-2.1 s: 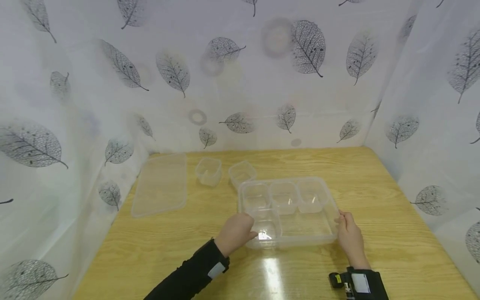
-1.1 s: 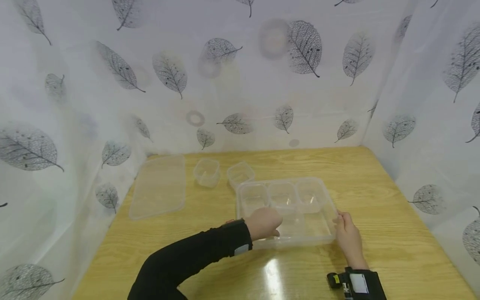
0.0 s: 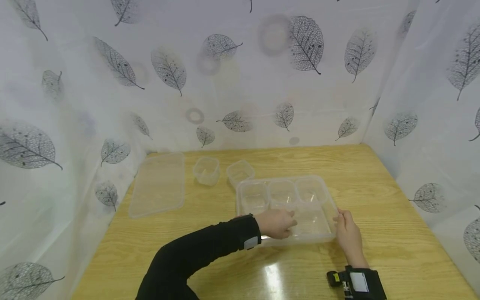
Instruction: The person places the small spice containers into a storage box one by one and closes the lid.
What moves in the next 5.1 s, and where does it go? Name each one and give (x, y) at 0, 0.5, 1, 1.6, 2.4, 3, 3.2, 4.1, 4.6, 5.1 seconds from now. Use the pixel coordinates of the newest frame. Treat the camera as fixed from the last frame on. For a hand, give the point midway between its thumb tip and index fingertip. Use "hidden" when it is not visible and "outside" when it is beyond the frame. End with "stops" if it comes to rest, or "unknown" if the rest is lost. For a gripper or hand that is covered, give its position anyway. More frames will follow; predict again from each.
left hand: (291, 229) (295, 228) (294, 228) (295, 228) (296, 231) (287, 224) (276, 206) (234, 176) stops

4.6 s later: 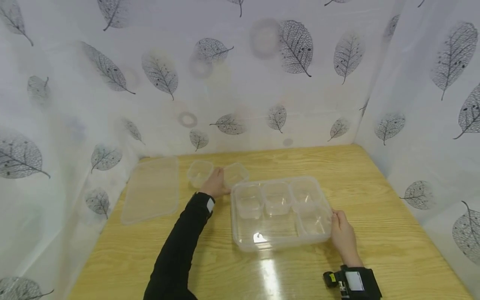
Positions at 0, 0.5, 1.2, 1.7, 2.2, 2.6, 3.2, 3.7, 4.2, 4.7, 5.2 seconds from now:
small clear square container: (235, 176) (234, 176) (228, 178) (221, 174) (236, 182) (259, 208) (269, 224) (273, 226) (275, 226) (283, 226) (283, 227)
left hand: (227, 179) (226, 178) (221, 181) (215, 178) (228, 189) (252, 216) (260, 225) (262, 226) (264, 234) (271, 233) (267, 226)

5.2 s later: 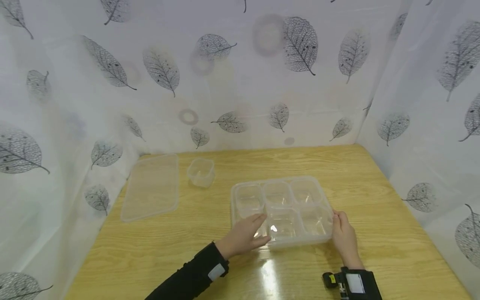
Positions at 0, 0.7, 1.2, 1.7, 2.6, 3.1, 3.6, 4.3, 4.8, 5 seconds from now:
small clear square container: (201, 172) (202, 172) (203, 171) (204, 174) (213, 175) (236, 188) (249, 217) (251, 226) stops
left hand: (268, 226) (201, 173) (198, 171) (202, 175) (208, 177) (230, 195) (243, 219) (245, 227) (244, 227) (241, 226)

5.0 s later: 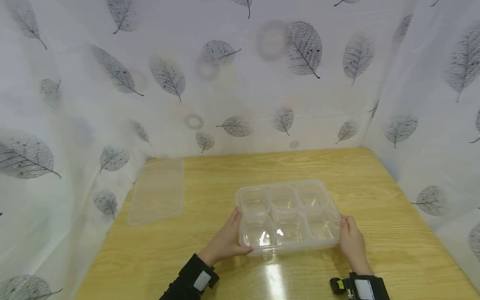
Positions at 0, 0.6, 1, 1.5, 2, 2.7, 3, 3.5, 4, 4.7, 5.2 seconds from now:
translucent rectangular lid: (157, 192) (157, 192) (157, 192) (157, 191) (160, 193) (172, 195) (182, 190) (189, 187) stops
left hand: (247, 229) (246, 224) (242, 220) (191, 206) (185, 213) (182, 224) (183, 222) (184, 214) (176, 218) (168, 213) (170, 208)

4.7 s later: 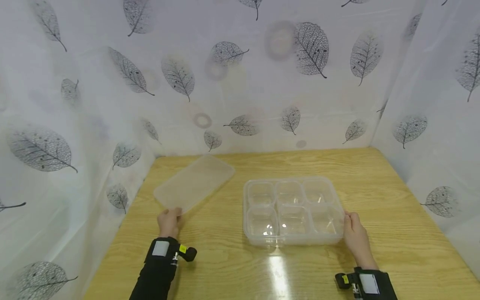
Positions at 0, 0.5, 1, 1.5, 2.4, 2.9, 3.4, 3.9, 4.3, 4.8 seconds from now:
translucent rectangular lid: (195, 184) (195, 184) (224, 178) (288, 206) (293, 208) (291, 205) (288, 206) (292, 206) (291, 207) (287, 204)
left hand: (176, 209) (178, 204) (196, 209) (239, 222) (244, 225) (243, 222) (245, 198) unknown

